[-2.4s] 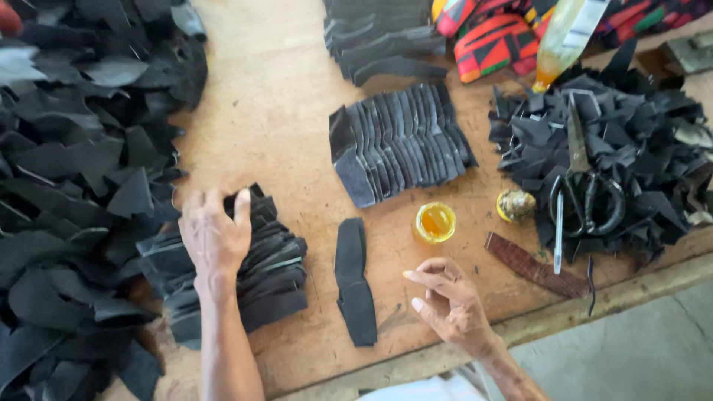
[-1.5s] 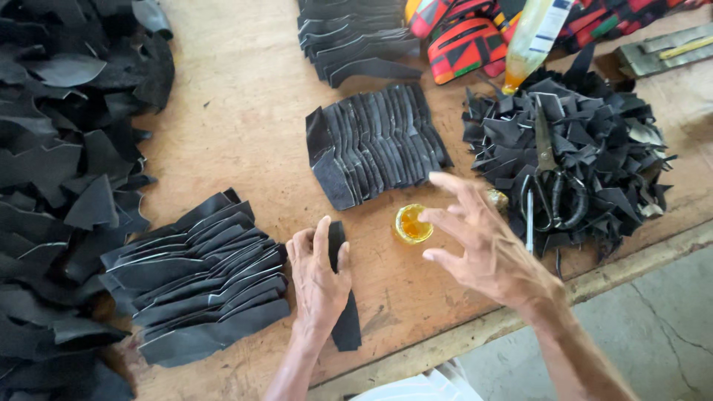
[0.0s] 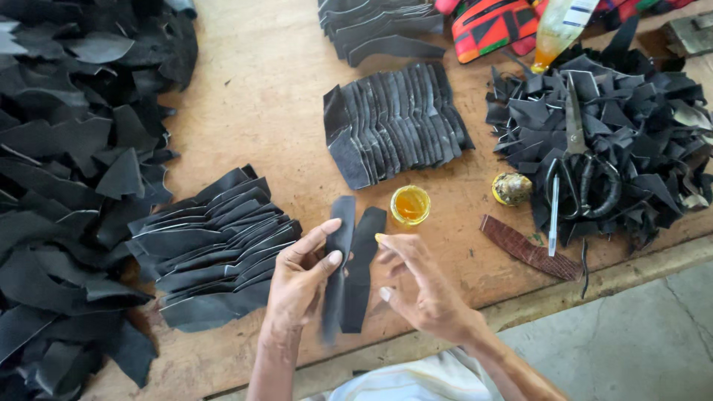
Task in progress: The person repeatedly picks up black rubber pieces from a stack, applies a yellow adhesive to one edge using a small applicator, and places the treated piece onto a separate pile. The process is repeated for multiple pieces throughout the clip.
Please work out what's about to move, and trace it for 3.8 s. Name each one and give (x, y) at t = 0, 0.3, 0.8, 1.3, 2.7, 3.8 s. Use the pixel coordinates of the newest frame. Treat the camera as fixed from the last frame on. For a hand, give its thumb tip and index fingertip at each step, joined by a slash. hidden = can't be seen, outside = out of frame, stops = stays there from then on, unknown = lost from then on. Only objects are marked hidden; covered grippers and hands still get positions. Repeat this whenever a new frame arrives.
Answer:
black rubber strip: (338, 267) (355, 287) (364, 290) (365, 276) (367, 276) (349, 237)
left hand: (344, 255)/(341, 219) (350, 274)/(355, 226) (359, 286)/(366, 228) (363, 272)/(364, 213) (365, 273)/(368, 214) (351, 259)/(347, 223)
right hand: (383, 290)/(380, 236) (386, 295)/(397, 211) (391, 287)/(394, 220) (402, 288)/(385, 269) (392, 276)/(378, 235) (437, 259)/(427, 219)

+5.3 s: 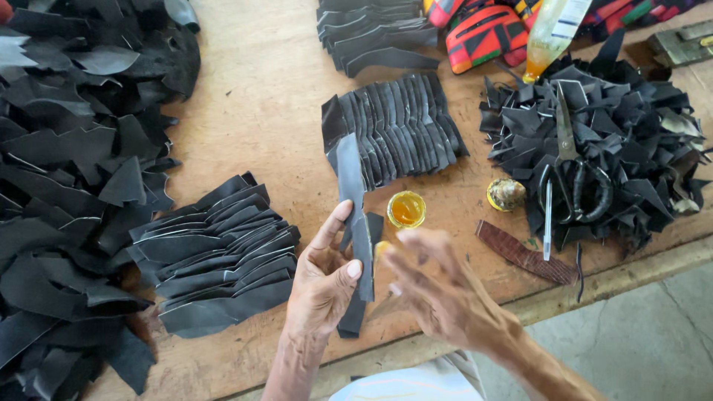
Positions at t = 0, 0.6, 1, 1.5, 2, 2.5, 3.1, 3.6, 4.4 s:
black rubber strip: (355, 216) (358, 227) (371, 249) (306, 206) (324, 148) (332, 144) stops
black rubber strip: (373, 239) (373, 239) (373, 239) (373, 239) (373, 239) (373, 239) (360, 273) (345, 273) (359, 300)
left hand: (360, 269)/(350, 207) (358, 280)/(353, 215) (363, 302)/(369, 231) (294, 246)/(290, 214) (319, 145)/(314, 127) (326, 143)/(299, 117) (365, 256)/(351, 234) (345, 252)/(342, 226) (357, 269)/(360, 225)
right hand: (398, 293)/(391, 255) (386, 314)/(367, 284) (400, 262)/(377, 244) (442, 232)/(463, 188) (435, 260)/(444, 222) (428, 256)/(442, 213) (408, 247)/(402, 217) (439, 243)/(442, 207) (385, 300)/(385, 226)

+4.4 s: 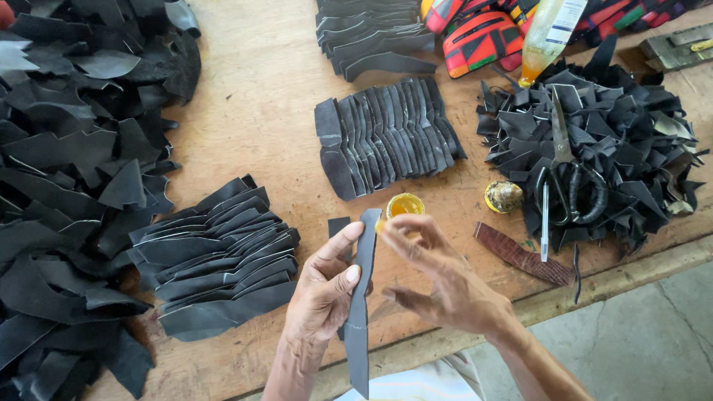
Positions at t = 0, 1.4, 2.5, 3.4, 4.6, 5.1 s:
black rubber strip: (359, 301) (356, 295) (353, 284) (349, 246) (350, 226) (350, 226)
left hand: (356, 271)/(359, 227) (357, 274)/(359, 222) (346, 265)/(343, 222) (352, 273)/(348, 222) (359, 268)/(344, 205) (356, 265)/(343, 205)
right hand: (385, 302)/(384, 228) (396, 287)/(365, 280) (395, 335)/(367, 325) (428, 266)/(426, 232) (397, 292)/(384, 262) (384, 326)/(358, 310)

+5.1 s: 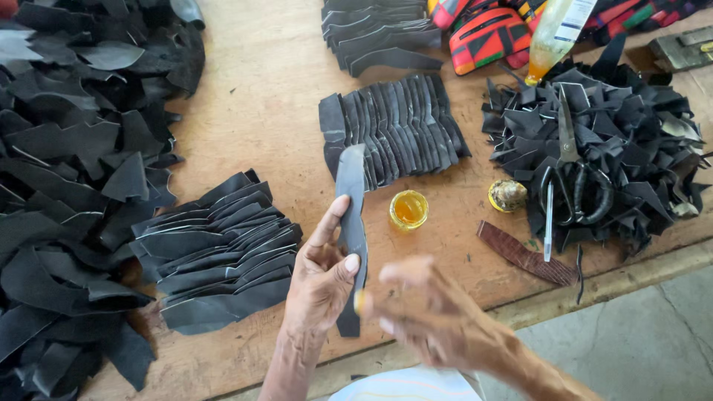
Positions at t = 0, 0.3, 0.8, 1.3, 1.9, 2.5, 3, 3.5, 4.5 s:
black rubber strip: (353, 223) (362, 238) (368, 239) (338, 204) (324, 157) (329, 144) stops
black rubber strip: (349, 319) (349, 319) (349, 319) (349, 319) (349, 319) (349, 319) (349, 319) (346, 276) (364, 294)
left hand: (358, 262)/(346, 201) (363, 276)/(358, 209) (364, 282)/(362, 213) (319, 236)/(319, 197) (316, 141)/(309, 132) (323, 149)/(310, 139) (349, 263)/(331, 232) (348, 259)/(350, 242) (361, 280)/(367, 237)
right hand: (386, 323)/(360, 306) (386, 283)/(375, 239) (405, 273)/(390, 258) (397, 328)/(381, 316) (421, 266)/(419, 239) (423, 263)/(441, 225) (408, 259)/(398, 212) (418, 250)/(403, 212) (391, 292)/(392, 206)

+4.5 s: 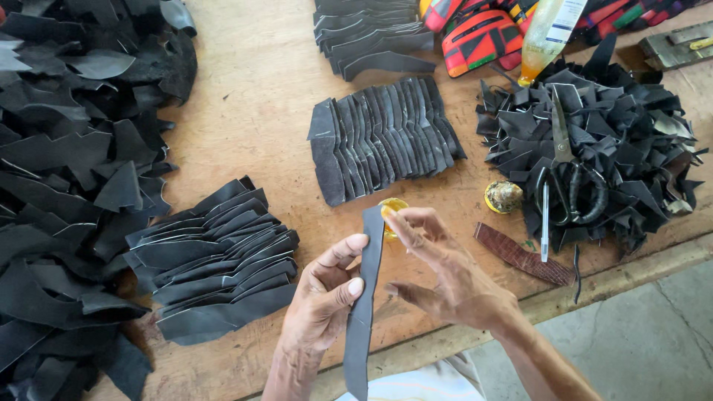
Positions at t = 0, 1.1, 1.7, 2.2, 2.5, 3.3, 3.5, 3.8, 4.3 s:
black rubber strip: (362, 303) (362, 283) (353, 289) (347, 289) (351, 296) (356, 293) stops
left hand: (359, 285)/(365, 241) (362, 268)/(362, 220) (353, 269)/(354, 228) (346, 271)/(346, 226) (348, 278)/(355, 229) (357, 270)/(359, 223) (356, 267)/(358, 221) (355, 262)/(357, 218) (356, 268)/(359, 223)
right hand: (389, 297)/(388, 211) (412, 266)/(391, 240) (416, 261)/(404, 225) (420, 261)/(413, 226) (406, 275)/(405, 200) (412, 283)/(374, 272) (407, 263)/(373, 259) (419, 277)/(374, 264) (396, 297)/(365, 282)

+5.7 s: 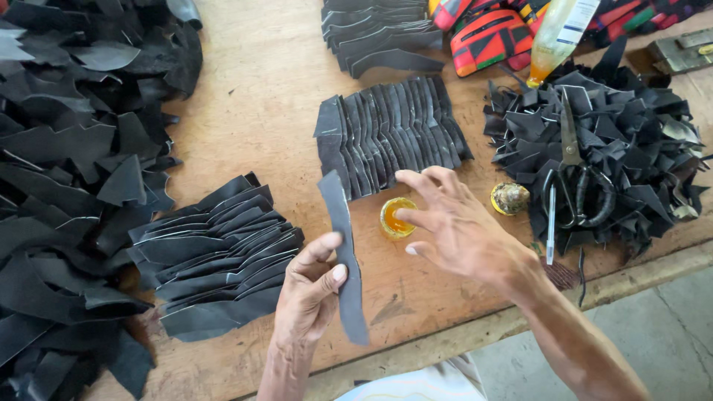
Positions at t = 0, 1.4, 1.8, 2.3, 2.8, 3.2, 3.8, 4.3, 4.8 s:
black rubber strip: (346, 257) (360, 224) (358, 218) (365, 225) (371, 243) (375, 269) (283, 160) (321, 148) (326, 151)
left hand: (342, 270)/(340, 237) (359, 275)/(353, 215) (361, 267)/(352, 208) (362, 278)/(357, 216) (364, 297)/(366, 221) (360, 320)/(369, 243) (285, 178)/(276, 194) (322, 151)/(307, 129) (264, 232)/(263, 217)
right hand: (411, 256)/(402, 219) (386, 327)/(372, 284) (394, 307)/(382, 279) (385, 291)/(377, 250) (396, 254)/(390, 225) (420, 196)/(429, 135) (438, 246)/(459, 205) (430, 254)/(442, 215) (429, 273)/(427, 219)

